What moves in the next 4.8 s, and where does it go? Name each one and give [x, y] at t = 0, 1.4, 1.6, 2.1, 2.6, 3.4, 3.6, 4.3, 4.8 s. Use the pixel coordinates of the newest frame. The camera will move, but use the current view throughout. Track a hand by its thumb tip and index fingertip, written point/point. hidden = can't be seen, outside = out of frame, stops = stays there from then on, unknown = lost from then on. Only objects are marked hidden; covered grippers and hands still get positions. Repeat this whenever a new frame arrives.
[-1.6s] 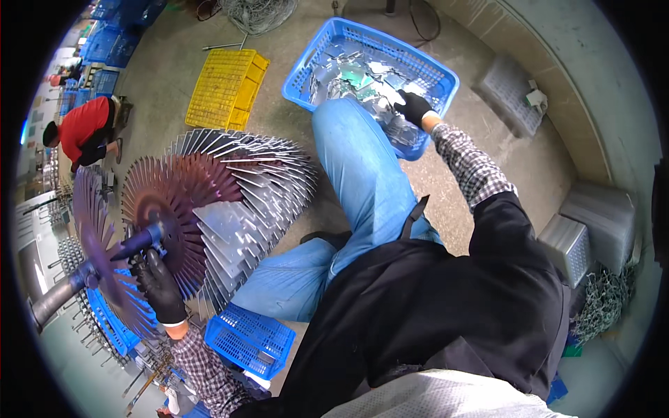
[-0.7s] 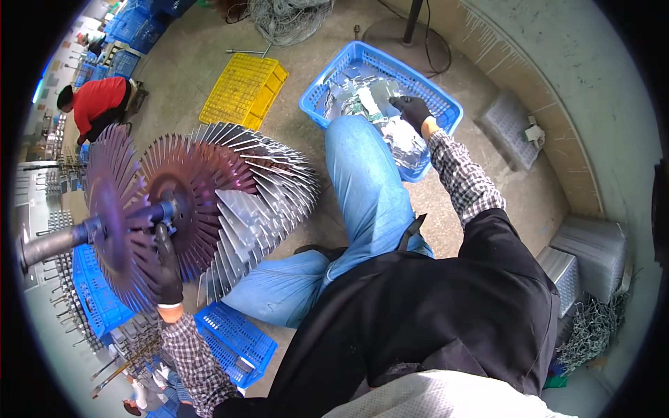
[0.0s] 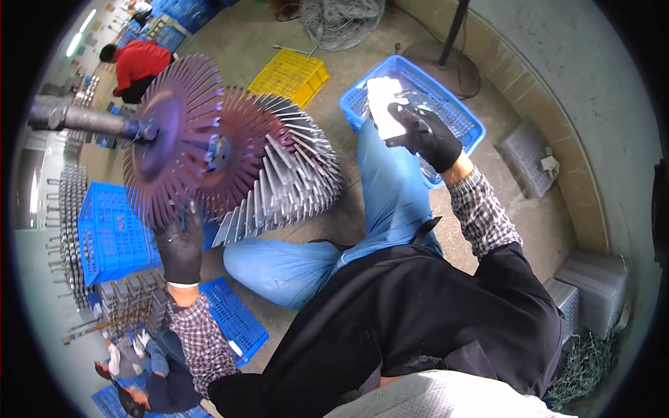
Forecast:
tiered rack with purple pronged discs: [235, 155] [232, 145] [232, 145] [229, 143] [229, 140] [223, 138] [224, 140] [245, 157] [242, 152]
notched silver metal plate: [386, 107] [319, 129] [311, 135] [303, 139] [299, 135] [294, 134] [293, 136] [283, 151] hidden
left hand: [189, 212]/[184, 192] [265, 202]/[259, 162] [256, 188]/[254, 151] [254, 177]/[254, 144] [256, 167]/[257, 132] [266, 163]/[274, 127] [264, 165]/[273, 130] [238, 182]/[250, 151] [229, 189]/[242, 155]
right hand: [397, 141]/[394, 112] [327, 138]/[331, 135] [317, 145]/[322, 142] [308, 153]/[315, 148] [303, 152]/[308, 146] [299, 151]/[297, 136] [300, 152]/[293, 137] [330, 150]/[317, 129] [416, 122]/[400, 102]

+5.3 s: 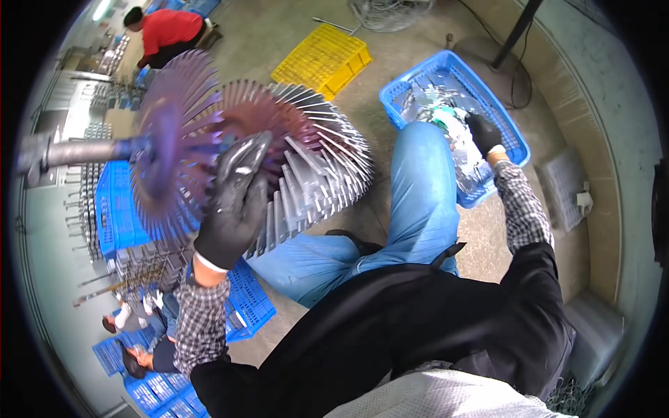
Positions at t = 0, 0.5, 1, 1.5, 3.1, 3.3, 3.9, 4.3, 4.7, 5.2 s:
tiered rack with purple pronged discs: [246, 152] [239, 160] [238, 162] [237, 163] [227, 150] [226, 155] [259, 163] [253, 164] [248, 160] [228, 163]
notched silver metal plate: hidden [338, 125] [319, 139] [313, 139] [301, 133] [297, 136] hidden hidden hidden hidden
notched silver metal plate: hidden hidden hidden hidden hidden hidden hidden hidden [445, 117] [345, 139]
left hand: [258, 184]/[270, 147] [264, 182]/[275, 141] [262, 183]/[273, 140] [261, 182]/[272, 141] [273, 171]/[285, 133] [273, 174]/[284, 138] [244, 179]/[261, 147] [239, 187]/[250, 151] [252, 178]/[263, 144] [275, 168]/[272, 130]
right hand: [463, 121]/[463, 116] [361, 120]/[367, 126] [335, 139]/[347, 141] [326, 139]/[339, 143] [316, 144]/[324, 138] [321, 149]/[321, 140] [447, 79]/[447, 74] [434, 133]/[437, 123] [444, 121]/[444, 119] [374, 134]/[374, 133]

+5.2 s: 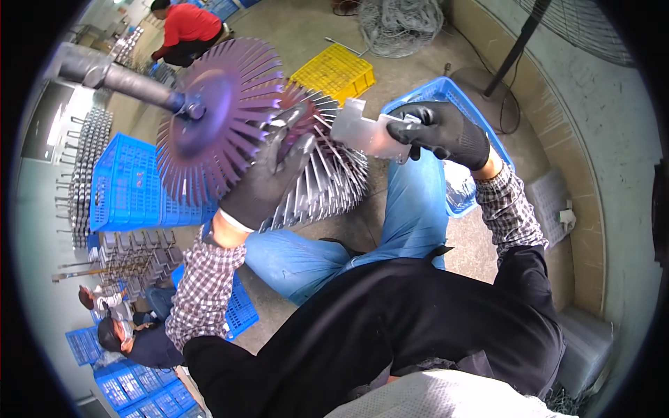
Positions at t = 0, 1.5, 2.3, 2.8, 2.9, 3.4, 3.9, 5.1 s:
tiered rack with purple pronged discs: [267, 134] [285, 134] [285, 135] [286, 137] [287, 138] [281, 141] [275, 137] [274, 138]
notched silver metal plate: [368, 133] [384, 97] [348, 124] [347, 126] [348, 127] [355, 136] [350, 130] [350, 130]
left hand: [306, 147]/[309, 113] [298, 144]/[307, 121] [299, 154]/[308, 128] [300, 156]/[310, 130] [301, 157]/[311, 130] [301, 156]/[314, 132] [315, 163]/[329, 126] [308, 158]/[321, 130]
right hand: [395, 129]/[392, 131] [392, 113]/[383, 99] [361, 134]/[358, 120] [361, 136]/[354, 121] [360, 136]/[354, 121] [362, 149]/[357, 139] [362, 145]/[359, 135] [363, 147]/[351, 130]

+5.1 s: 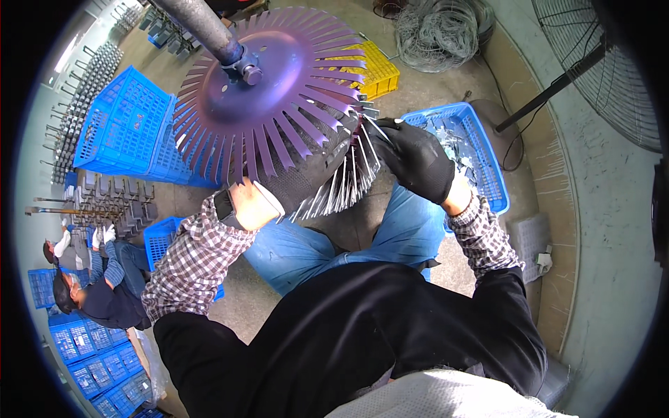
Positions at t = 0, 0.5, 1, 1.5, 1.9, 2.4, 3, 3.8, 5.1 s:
notched silver metal plate: [374, 129] [369, 130] [362, 135] [372, 136] [364, 142] [369, 139] [366, 139] [361, 151] hidden
left hand: [325, 144]/[347, 121] [311, 147]/[333, 126] [312, 145]/[338, 121] [326, 139]/[358, 114] [330, 146]/[364, 121] [332, 147]/[358, 127] [334, 147]/[341, 122] [335, 152]/[349, 129] [298, 163]/[313, 142]
right hand: [383, 148]/[375, 129] [379, 150]/[368, 124] [368, 152]/[356, 125] [382, 182]/[388, 161] [377, 172]/[380, 160] [378, 160]/[382, 160] [373, 165]/[375, 147] [367, 183]/[375, 186] [430, 132]/[422, 123]

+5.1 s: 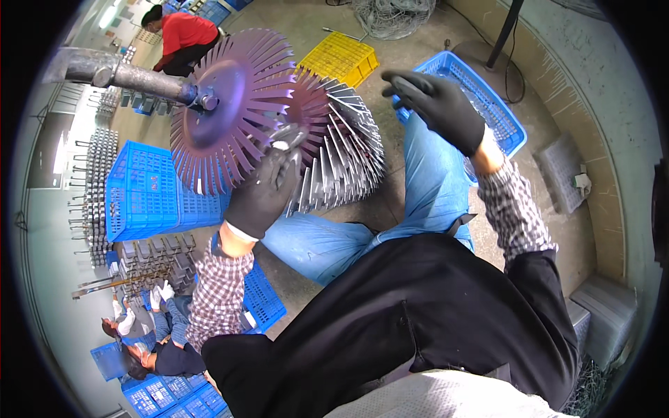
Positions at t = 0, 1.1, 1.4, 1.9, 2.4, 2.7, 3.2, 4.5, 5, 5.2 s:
tiered rack with purple pronged discs: [282, 120] [286, 117] [284, 113] [263, 129] [256, 145] [253, 145] [257, 136] [262, 124] stops
notched silver metal plate: hidden hidden hidden hidden hidden hidden [456, 108] [404, 127] [359, 182] [355, 116]
left hand: [291, 164]/[297, 141] [262, 121]/[255, 106] [251, 114]/[249, 98] [210, 137]/[218, 117] [211, 133]/[216, 125] [213, 131]/[218, 123] [207, 142]/[213, 121] [314, 206]/[312, 185] [319, 203]/[321, 185] [286, 168]/[284, 139]
right hand: [397, 86]/[390, 83] [309, 75]/[322, 69] [314, 66]/[328, 79] [424, 56]/[422, 54] [453, 116]/[455, 100] [453, 121]/[455, 117] [467, 107]/[475, 111] [424, 124]/[414, 118] [364, 189]/[364, 180] [360, 128]/[365, 124]

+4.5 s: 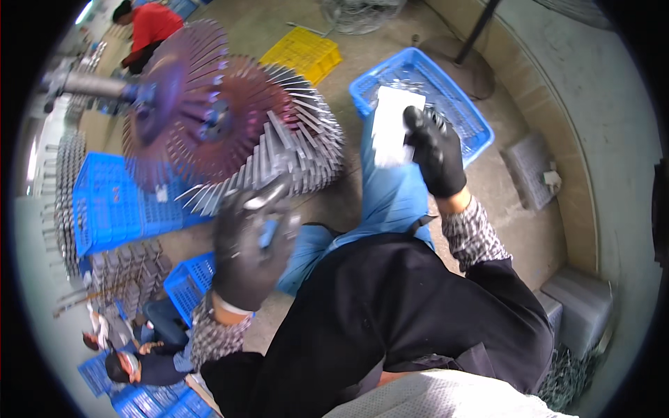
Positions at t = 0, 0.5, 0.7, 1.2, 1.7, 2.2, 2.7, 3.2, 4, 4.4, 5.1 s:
tiered rack with purple pronged discs: [232, 120] [232, 120] [232, 120] [230, 122] [229, 118] [228, 112] [228, 116] [228, 123] [225, 126] [234, 155] [238, 148]
notched silver metal plate: [395, 125] [345, 191] [340, 112] [310, 120] [303, 117] [302, 112] [297, 114] [294, 119] [294, 130] hidden hidden
left hand: [294, 221]/[291, 196] [299, 215]/[301, 195] [258, 174]/[256, 139] [248, 131]/[243, 102] [260, 111]/[243, 91] [283, 96]/[263, 70] [286, 96]/[268, 71] [275, 99]/[264, 67] [277, 109]/[279, 93] [233, 143]/[235, 128] [233, 138]/[234, 118]
right hand: [419, 124]/[406, 116] [352, 199]/[351, 187] [347, 126]/[351, 122] [316, 126]/[325, 128] [305, 128]/[317, 128] [302, 127]/[313, 121] [298, 129]/[305, 118] [305, 134]/[308, 123] [303, 146]/[308, 137] [425, 113]/[428, 107] [420, 157]/[427, 147]

